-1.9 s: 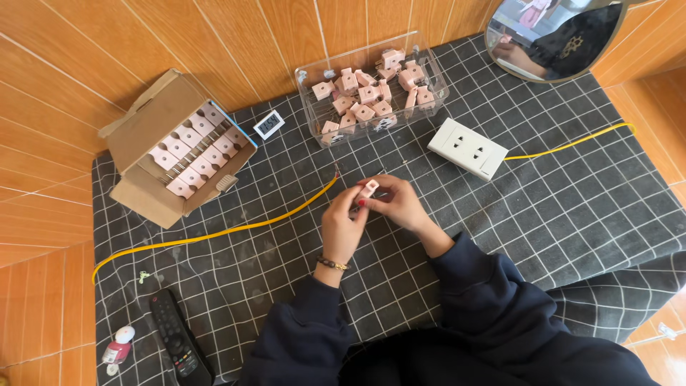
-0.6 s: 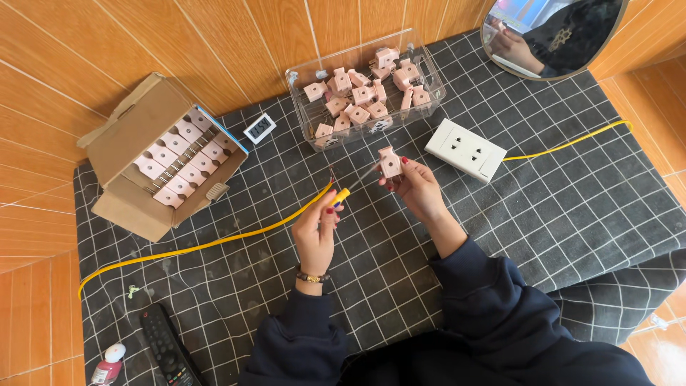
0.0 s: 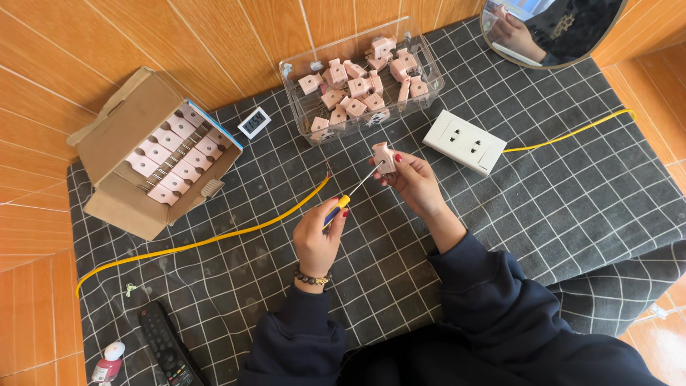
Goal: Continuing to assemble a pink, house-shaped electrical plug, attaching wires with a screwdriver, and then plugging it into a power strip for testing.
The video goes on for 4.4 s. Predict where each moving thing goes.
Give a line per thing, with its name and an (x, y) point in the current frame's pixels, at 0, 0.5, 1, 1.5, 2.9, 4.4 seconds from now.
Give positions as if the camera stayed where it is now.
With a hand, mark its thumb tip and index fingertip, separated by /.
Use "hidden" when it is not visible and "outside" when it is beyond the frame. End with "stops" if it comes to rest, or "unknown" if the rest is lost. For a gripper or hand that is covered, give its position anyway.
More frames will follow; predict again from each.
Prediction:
left hand: (345, 208)/(337, 197) (345, 207)/(345, 194) (336, 204)/(336, 188) (332, 204)/(340, 195) (343, 209)/(343, 199) (338, 212)/(338, 196)
right hand: (396, 156)/(379, 149) (389, 163)/(384, 150) (383, 169)/(382, 154) (382, 171)/(383, 153) (396, 159)/(386, 161) (404, 154)/(388, 156)

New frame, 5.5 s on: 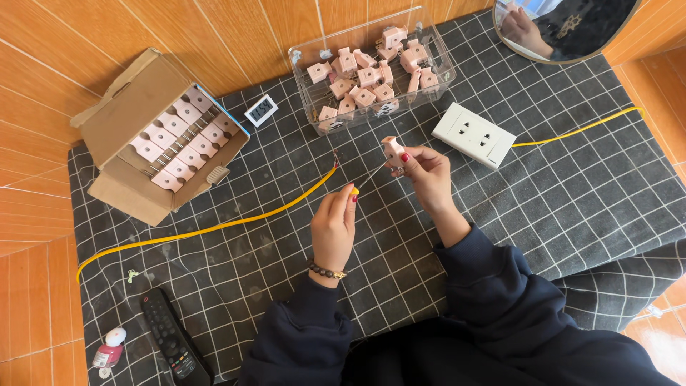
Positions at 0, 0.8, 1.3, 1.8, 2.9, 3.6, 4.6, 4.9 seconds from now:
left hand: (353, 198)/(352, 186) (341, 192)/(345, 179) (347, 196)/(348, 178) (361, 204)/(358, 187) (351, 196)/(359, 192) (336, 191)/(350, 186) (355, 195)/(352, 182) (359, 202)/(354, 187)
right hand: (401, 154)/(397, 150) (394, 160)/(395, 153) (396, 153)/(395, 148) (416, 146)/(396, 146) (394, 160)/(396, 153) (394, 160)/(396, 152) (396, 150)/(395, 147) (415, 144)/(398, 146)

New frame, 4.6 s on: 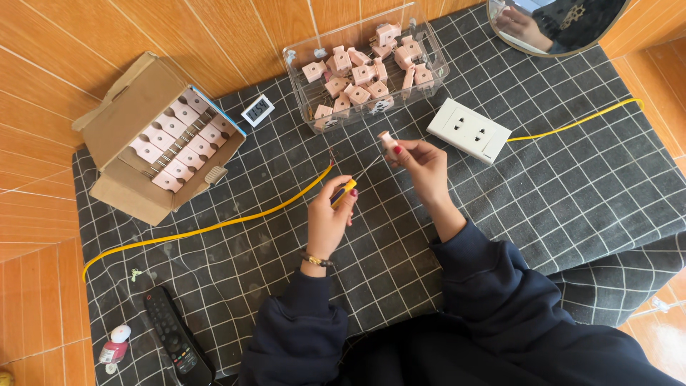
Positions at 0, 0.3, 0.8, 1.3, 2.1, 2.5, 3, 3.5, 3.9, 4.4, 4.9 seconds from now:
left hand: (353, 191)/(350, 179) (357, 198)/(351, 184) (360, 202)/(354, 187) (360, 202)/(354, 189) (346, 193)/(348, 181) (344, 190)/(343, 173) (348, 191)/(344, 171) (340, 187)/(343, 178) (337, 186)/(342, 181) (332, 185)/(343, 184) (348, 187)/(345, 172)
right hand: (393, 146)/(392, 143) (412, 139)/(395, 141) (411, 141)/(392, 142) (410, 144)/(395, 144) (395, 148)/(392, 147) (396, 150)/(393, 147) (395, 149)/(394, 146) (391, 151)/(389, 147) stops

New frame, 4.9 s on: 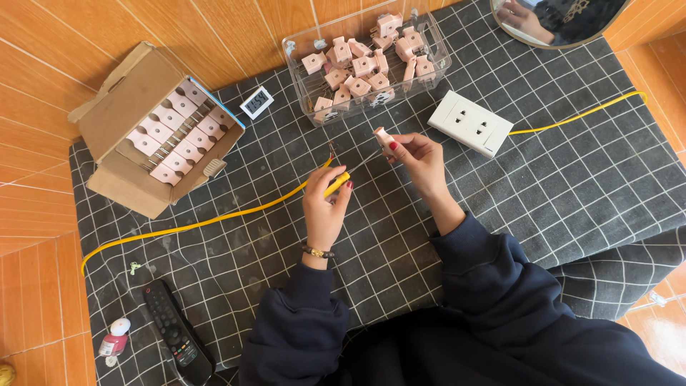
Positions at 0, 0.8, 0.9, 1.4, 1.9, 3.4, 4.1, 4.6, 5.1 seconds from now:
pink plug body: (385, 140) (385, 142) (386, 141) (385, 142) (382, 139) (378, 168) stops
left hand: (347, 180)/(344, 165) (347, 179)/(343, 164) (343, 180)/(345, 166) (336, 178)/(342, 171) stops
right hand: (389, 143)/(388, 138) (388, 143)/(387, 137) (389, 143)/(389, 138) (389, 143)/(388, 138) (388, 144)/(385, 136) (400, 146)/(402, 126) (393, 150)/(393, 147) (396, 171)/(404, 165) (395, 159)/(400, 154)

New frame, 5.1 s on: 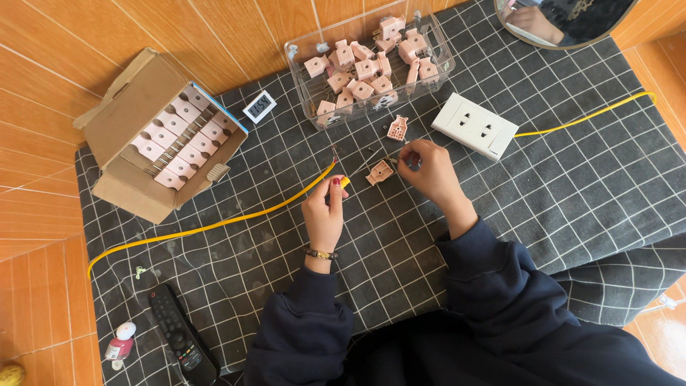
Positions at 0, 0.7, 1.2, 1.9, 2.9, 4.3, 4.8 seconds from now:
yellow-handled screwdriver: (344, 181) (341, 187) (341, 188) (342, 186) (340, 187) (359, 200) (347, 191)
metal plug pin: (394, 161) (389, 159) (389, 159) (388, 160) (388, 158) (378, 169) (378, 169)
left hand: (336, 180)/(343, 177) (346, 187)/(343, 176) (347, 189)/(345, 178) (337, 183)/(344, 179) (329, 179)/(338, 183) (361, 196)/(360, 196) (346, 188)/(344, 185)
right hand: (397, 163)/(402, 158) (395, 152)/(393, 150) (394, 156)/(391, 153) (390, 157)/(389, 155) (389, 156)/(389, 151) (397, 160)/(398, 155) (391, 156)/(388, 149)

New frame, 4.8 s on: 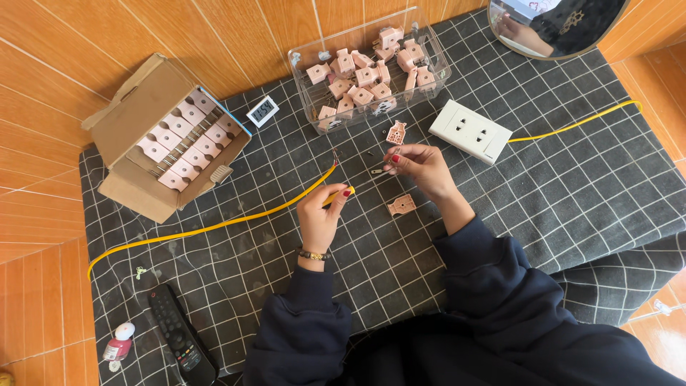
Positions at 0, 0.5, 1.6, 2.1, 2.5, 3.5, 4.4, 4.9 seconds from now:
yellow-handled screwdriver: (347, 191) (341, 186) (340, 190) (342, 189) (344, 187) (362, 210) stops
yellow cable with stripped end: (213, 226) (213, 226) (213, 226) (213, 226) (213, 226) (213, 226) (226, 231) (227, 232)
metal plug pin: (387, 161) (386, 162) (387, 163) (387, 162) (385, 161) (390, 159) (383, 171) (382, 178)
left hand: (347, 189)/(345, 186) (341, 187)/(338, 181) (346, 188)/(344, 176) (342, 190)/(345, 179) (341, 188)/(343, 180) (339, 187)/(339, 179) (358, 199)/(364, 191) (360, 203)/(369, 195)
right hand: (390, 158)/(388, 152) (390, 160)/(386, 155) (389, 161)/(387, 157) (390, 161)/(387, 157) (388, 161)/(387, 157) (394, 151)/(393, 146) (385, 166)/(382, 163) (385, 174)/(381, 169)

